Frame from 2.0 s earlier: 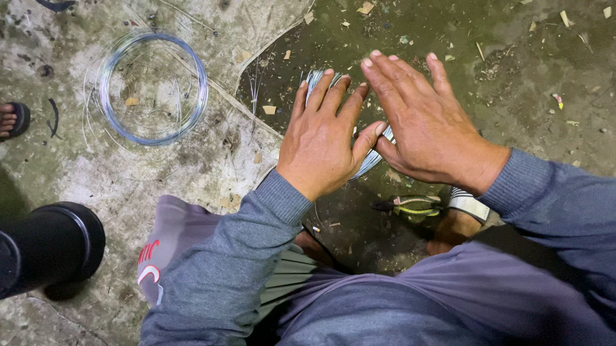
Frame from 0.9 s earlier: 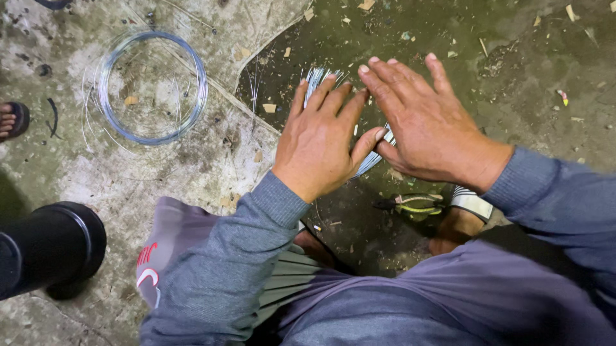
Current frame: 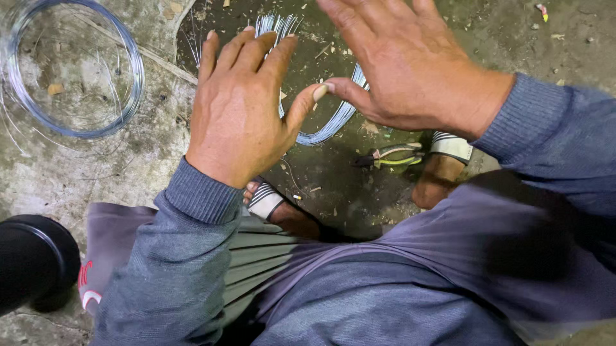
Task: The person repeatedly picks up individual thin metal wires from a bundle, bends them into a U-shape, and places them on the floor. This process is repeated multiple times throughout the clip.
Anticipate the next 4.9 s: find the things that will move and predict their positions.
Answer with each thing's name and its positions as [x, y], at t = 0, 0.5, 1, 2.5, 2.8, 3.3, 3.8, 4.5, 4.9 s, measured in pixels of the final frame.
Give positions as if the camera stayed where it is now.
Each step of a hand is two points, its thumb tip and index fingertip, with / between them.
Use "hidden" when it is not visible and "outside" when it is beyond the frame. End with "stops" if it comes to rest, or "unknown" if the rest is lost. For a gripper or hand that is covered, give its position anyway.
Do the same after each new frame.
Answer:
thin metal wire: hidden hidden hidden outside outside [320, 96] [319, 53] [365, 116] [339, 129]
left hand: [319, 88]/[286, 34] [300, 83]/[269, 29] [234, 52]/outside outside [187, 27]/[185, 3] [223, 54]/[239, 39] [303, 90]/[308, 79] [355, 122]/[356, 112] [281, 83]/[297, 81]
right hand: [331, 88]/outside [342, 125]/[337, 109] [313, 137]/[315, 129] [341, 49]/[340, 39] [411, 44]/outside [360, 136]/[352, 113] [349, 116]/[349, 89] [376, 106]/[379, 81] [319, 151]/[316, 132]

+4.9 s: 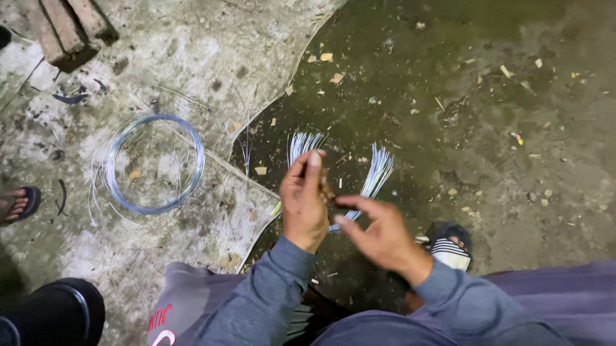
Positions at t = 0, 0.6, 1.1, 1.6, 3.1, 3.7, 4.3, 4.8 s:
thin metal wire: [357, 195] [329, 207] [333, 195] [333, 195] [347, 181] [331, 177] [353, 169] [342, 178]
left hand: [316, 158]/[327, 158] [298, 153]/[308, 150] [205, 146]/[216, 144] [191, 144]/[203, 143] [376, 205]/[378, 205] [375, 209]/[375, 210] [378, 217]/[375, 230] [383, 222]/[377, 222]
right hand: [340, 213]/[338, 198] [337, 217]/[335, 209] [390, 210]/[396, 203] [406, 213]/[411, 205] [389, 210]/[382, 215] [386, 213]/[382, 215] [399, 234]/[395, 220] [394, 221]/[389, 226]

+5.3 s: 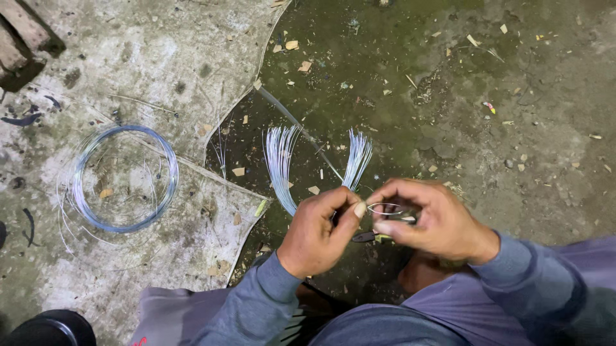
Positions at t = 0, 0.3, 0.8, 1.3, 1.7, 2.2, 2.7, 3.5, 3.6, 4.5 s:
thin metal wire: [322, 156] [367, 205] [327, 145] [362, 201] [354, 211] [383, 165] [458, 52] [379, 101] [380, 107] [380, 107]
left hand: [359, 212]/[355, 219] [363, 216]/[358, 215] [363, 214]/[359, 215] [360, 218]/[355, 202] [348, 215]/[356, 201] [326, 198]/[333, 187] [269, 188]/[274, 183] [308, 224]/[307, 227] [307, 224]/[305, 226] [337, 206]/[337, 197]
right hand: [381, 220]/[374, 208] [378, 207]/[374, 214] [376, 212]/[371, 216] [376, 224]/[378, 213] [384, 214]/[384, 214] [511, 129]/[518, 144] [555, 70]/[557, 87] [409, 163]/[413, 146] [407, 167]/[411, 153] [355, 181]/[353, 187]

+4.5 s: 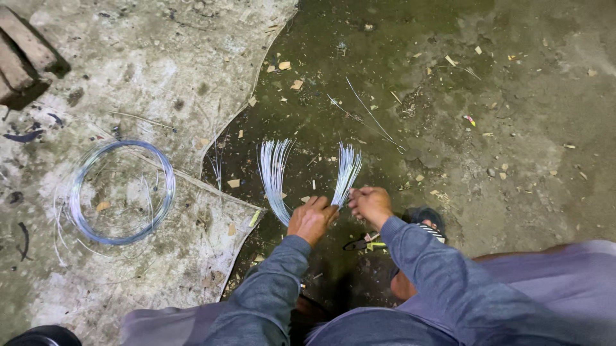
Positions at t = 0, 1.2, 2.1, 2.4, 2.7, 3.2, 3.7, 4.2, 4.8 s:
thin metal wire: [344, 203] [370, 219] [347, 181] [355, 190] [357, 193] [327, 216] [313, 218] [311, 210] [312, 208]
left hand: [335, 213]/[335, 205] [256, 173]/[252, 157] [334, 186]/[340, 177] [350, 195]/[354, 187] [351, 197]/[354, 188] [298, 172]/[310, 165] [269, 169]/[281, 160] [186, 174]/[197, 168] [175, 176]/[188, 174]
right hand: [352, 191]/[350, 197] [388, 202]/[381, 179] [356, 196]/[356, 166] [360, 187]/[364, 165] [362, 187]/[363, 177] [335, 220]/[331, 205] [324, 227]/[322, 220] [373, 220]/[377, 213] [387, 221]/[390, 212]

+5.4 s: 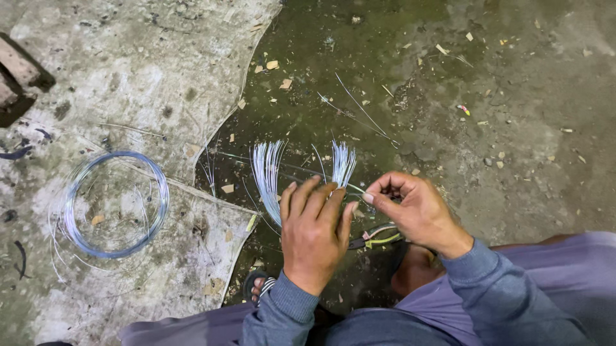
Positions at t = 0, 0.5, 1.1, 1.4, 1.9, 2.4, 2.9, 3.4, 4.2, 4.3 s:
thin metal wire: [308, 171] [302, 182] [304, 179] [363, 207] [305, 168] [363, 214] [321, 165] [368, 219] [357, 199] [354, 200]
left hand: [347, 207]/[338, 195] [351, 208]/[354, 203] [351, 206]/[351, 203] [354, 214]/[350, 213] [349, 217]/[346, 221] [361, 222]/[356, 221] [363, 232]/[360, 246] [362, 235]/[360, 222] [367, 237]/[365, 251] [368, 231]/[366, 245]
right hand: [370, 198]/[369, 199] [363, 211]/[359, 212] [367, 206]/[365, 212] [367, 218]/[370, 212] [385, 224]/[372, 209] [375, 220]/[370, 227] [377, 244]/[374, 231] [380, 225]/[375, 230] [378, 246]/[379, 237] [375, 240]/[377, 230]

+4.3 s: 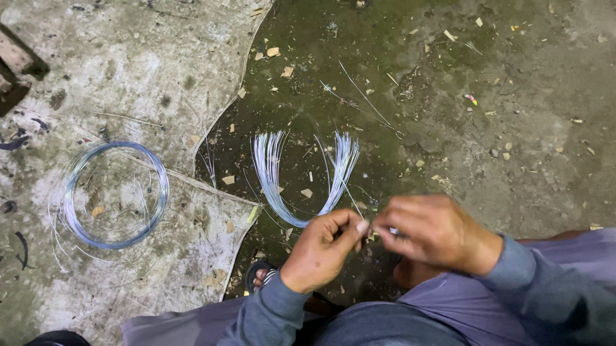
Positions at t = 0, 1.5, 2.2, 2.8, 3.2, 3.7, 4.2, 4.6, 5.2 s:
thin metal wire: [352, 199] [443, 61] [376, 97] [364, 90] stops
thin metal wire: hidden hidden hidden [344, 187] [374, 198] [358, 221] [337, 242] [345, 282] [348, 178]
left hand: [369, 224]/[367, 239] [319, 234]/[309, 229] [311, 250]/[313, 245] [338, 208]/[335, 205] [256, 178]/[224, 148] [257, 168]/[232, 176] [236, 163]/[242, 151] [249, 160]/[255, 144] [343, 183]/[348, 173]
right hand: [376, 234]/[379, 224] [446, 94]/[448, 91] [402, 137]/[408, 128] [356, 162]/[350, 160] [379, 145]/[373, 132] [379, 170]/[369, 153] [353, 201]/[344, 186] [332, 244]/[322, 244] [355, 174]/[355, 158]

